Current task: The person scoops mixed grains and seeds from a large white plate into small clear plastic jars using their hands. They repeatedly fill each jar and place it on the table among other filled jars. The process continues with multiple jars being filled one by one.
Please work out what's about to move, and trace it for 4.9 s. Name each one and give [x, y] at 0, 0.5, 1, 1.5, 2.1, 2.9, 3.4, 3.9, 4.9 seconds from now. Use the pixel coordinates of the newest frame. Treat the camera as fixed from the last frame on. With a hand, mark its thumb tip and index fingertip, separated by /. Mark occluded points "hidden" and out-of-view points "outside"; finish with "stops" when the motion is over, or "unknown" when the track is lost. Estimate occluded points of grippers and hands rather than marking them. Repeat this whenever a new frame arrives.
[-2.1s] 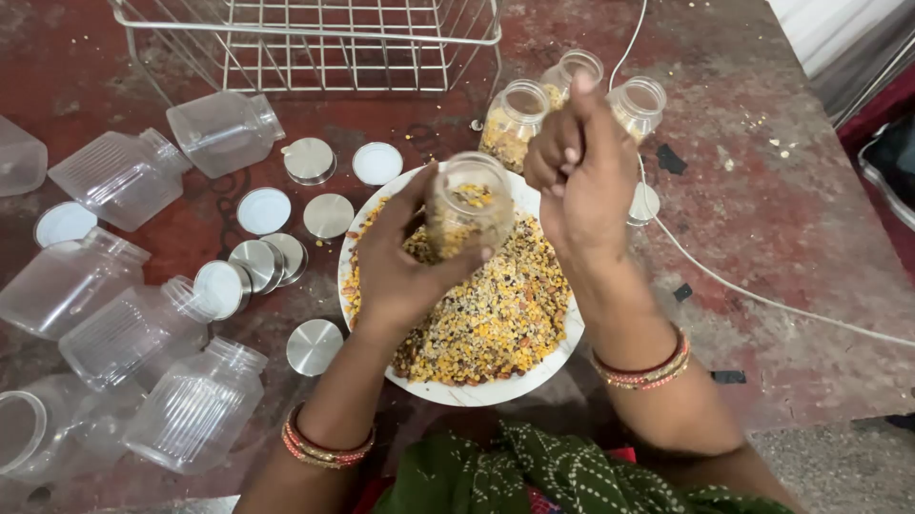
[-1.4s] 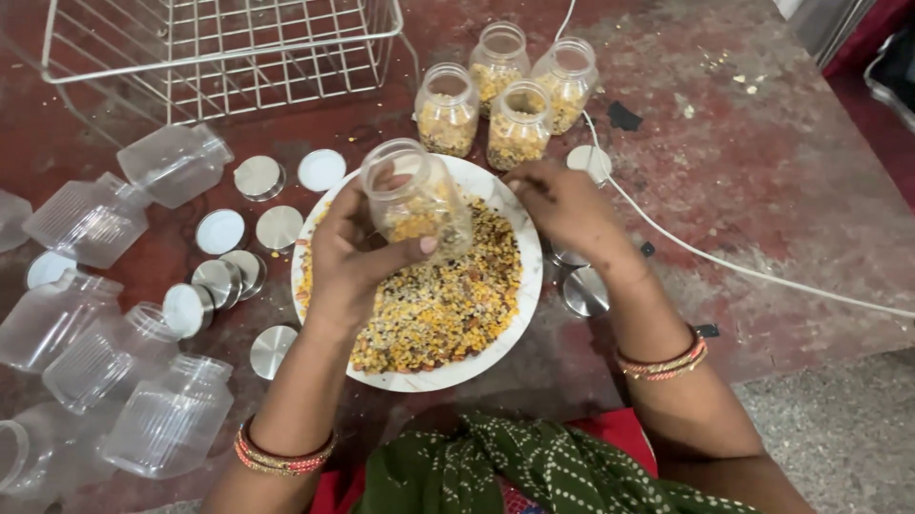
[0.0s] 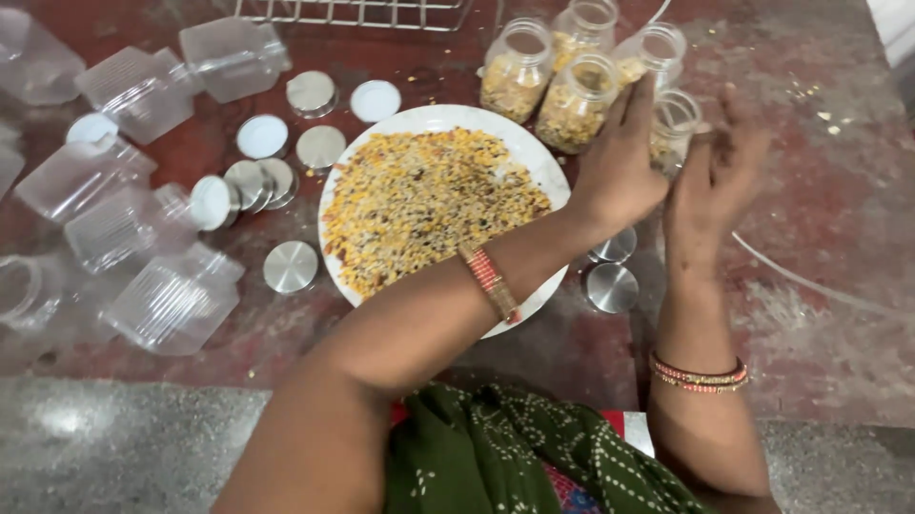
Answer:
clear plastic jar: [666, 137] [646, 143] stops
clear ribbed plastic jar: [174, 300] [174, 300] [175, 283] [175, 282] [342, 225] [422, 182] [419, 179] [430, 180] [435, 186]
left hand: [654, 166]/[645, 65] [239, 249]/[197, 201] [228, 290]/[155, 236] [220, 299]/[145, 241] [350, 247]/[318, 158] [448, 225]/[409, 128] [445, 225]/[404, 127] [454, 225]/[408, 130] [454, 231]/[410, 140]
right hand: [704, 130]/[728, 91] [424, 225]/[418, 192] [376, 232]/[373, 206] [419, 170]/[444, 185] [492, 116]/[489, 146] outside/[486, 83] [492, 5]/[485, 89] [497, 2]/[489, 87] [498, 7]/[489, 95]

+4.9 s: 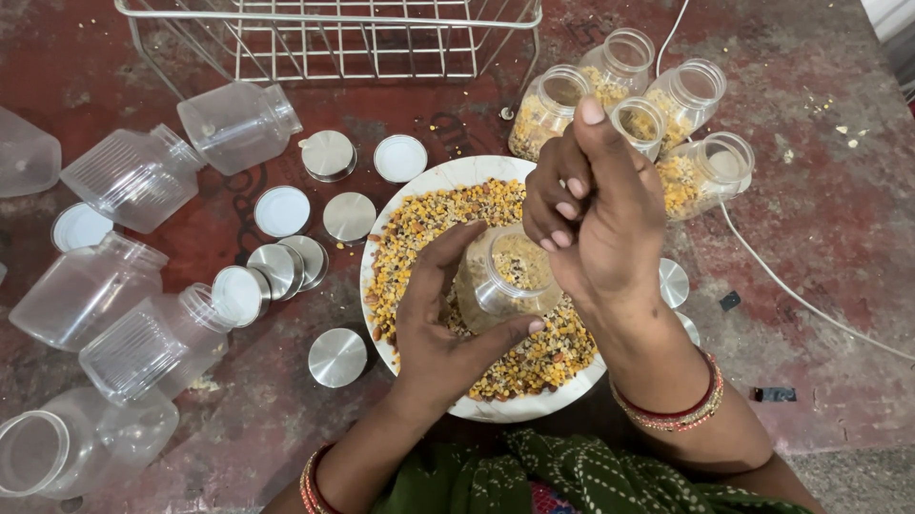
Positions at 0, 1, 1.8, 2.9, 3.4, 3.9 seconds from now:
clear ribbed plastic jar: [509, 278] [459, 265] [472, 281] [474, 288] stops
left hand: [539, 328]/[474, 230] [489, 307]/[412, 218] [507, 318]/[442, 241] [507, 324]/[444, 241] [513, 326]/[448, 240] [515, 329]/[448, 241]
right hand: [605, 109]/[589, 196] [526, 224]/[517, 239] [515, 256]/[519, 233] [579, 149]/[589, 195] [609, 87]/[595, 164] [601, 95]/[588, 174]

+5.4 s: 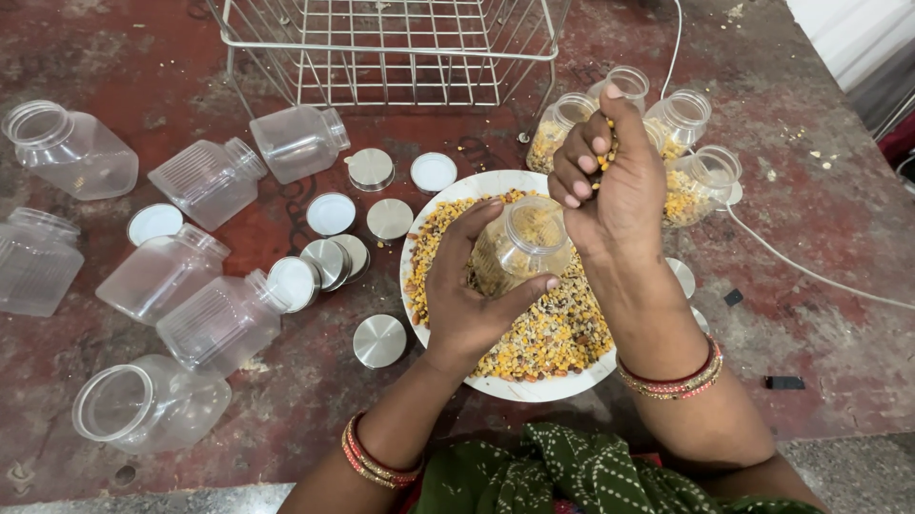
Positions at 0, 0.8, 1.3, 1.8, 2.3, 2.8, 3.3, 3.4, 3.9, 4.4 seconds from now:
clear ribbed plastic jar: [522, 248] [520, 248] [523, 250] [501, 231] [493, 223] [498, 227] [498, 230] [498, 229] [505, 233] [508, 233]
left hand: [555, 283]/[498, 207] [555, 285]/[499, 209] [554, 285]/[499, 209] [524, 256]/[467, 192] [518, 251]/[459, 188] [522, 254]/[465, 192] [524, 258]/[466, 194] [522, 258]/[465, 194] [527, 261]/[471, 194] [532, 263]/[476, 196]
right hand: [617, 92]/[609, 151] [614, 101]/[609, 147] [616, 104]/[618, 160] [578, 180]/[571, 199] [597, 243]/[584, 236] [542, 283]/[568, 233] [538, 237]/[544, 224] [536, 230]/[544, 226] [570, 176]/[564, 201] [585, 148]/[592, 192]

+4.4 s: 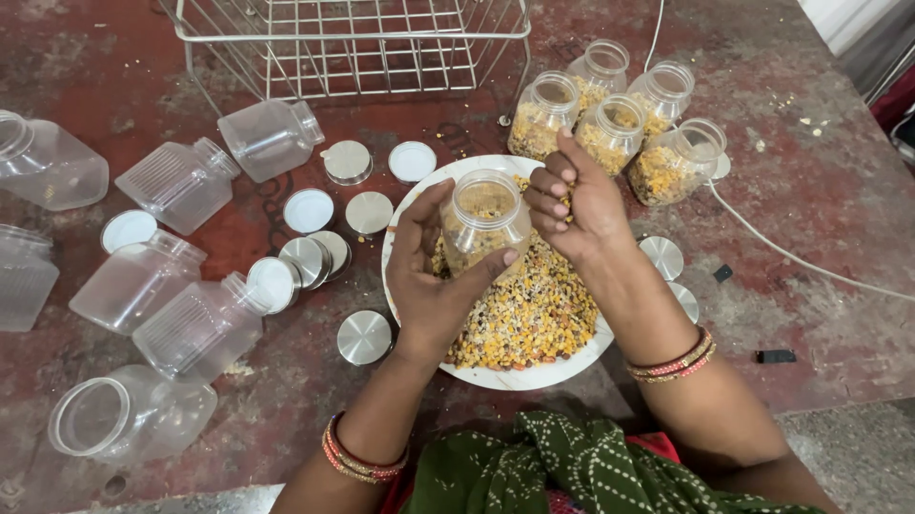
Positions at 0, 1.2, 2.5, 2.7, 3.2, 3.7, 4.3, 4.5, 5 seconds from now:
left hand: [511, 255]/[449, 188] [524, 265]/[468, 196] [526, 267]/[469, 197] [527, 268]/[468, 197] [530, 269]/[470, 198] [497, 247]/[434, 180] [508, 255]/[444, 187] stops
right hand: [565, 130]/[574, 177] [577, 59]/[570, 136] [570, 67]/[564, 133] [567, 68]/[564, 136] [580, 65]/[578, 146] [568, 145]/[545, 176] [528, 237]/[525, 211] [515, 248]/[514, 209] [538, 165]/[535, 204]

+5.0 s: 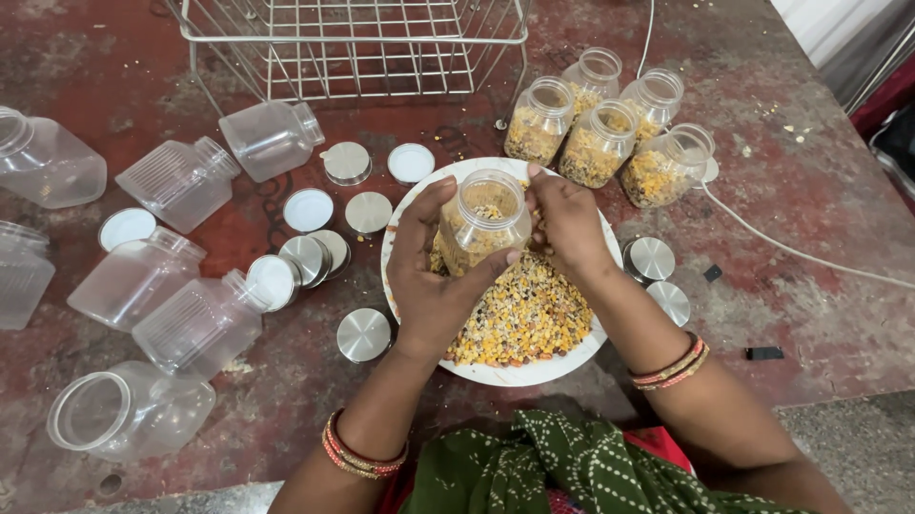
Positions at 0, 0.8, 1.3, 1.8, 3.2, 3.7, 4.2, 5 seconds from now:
right hand: [535, 169]/[532, 206] [561, 131]/[566, 166] [578, 60]/[569, 123] [572, 62]/[563, 125] [573, 68]/[563, 128] [574, 69]/[555, 123] [573, 72]/[559, 128] [588, 76]/[585, 139]

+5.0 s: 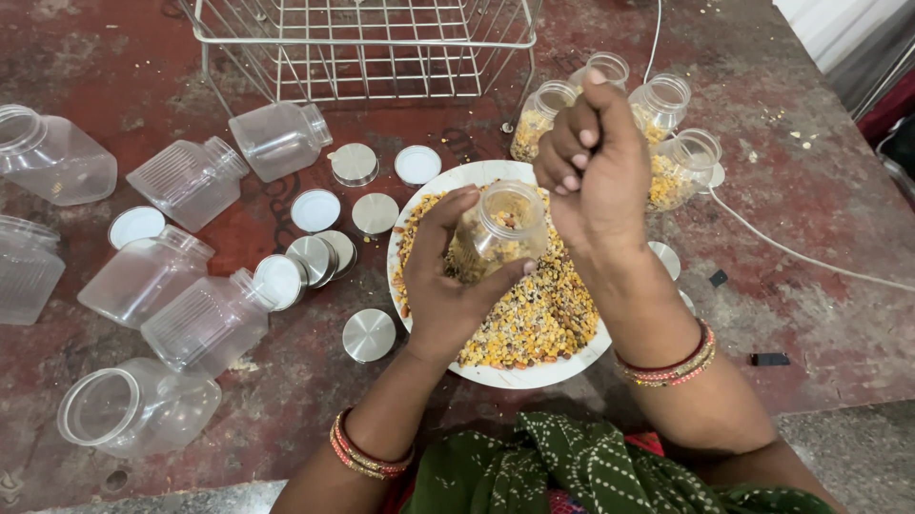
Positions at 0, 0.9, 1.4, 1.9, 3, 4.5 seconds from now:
clear ribbed plastic jar: [497, 231] [471, 215] [475, 218] [481, 221] [489, 227] [473, 219]
left hand: [529, 265]/[473, 197] [495, 239]/[433, 176] [502, 242]/[443, 182] [510, 248]/[451, 187] [520, 259]/[462, 192] [498, 242]/[441, 180]
right hand: [600, 81]/[596, 144] [501, 223]/[503, 209] [550, 164]/[546, 183] [587, 86]/[586, 141] [567, 56]/[559, 132] [548, 179]/[530, 190]

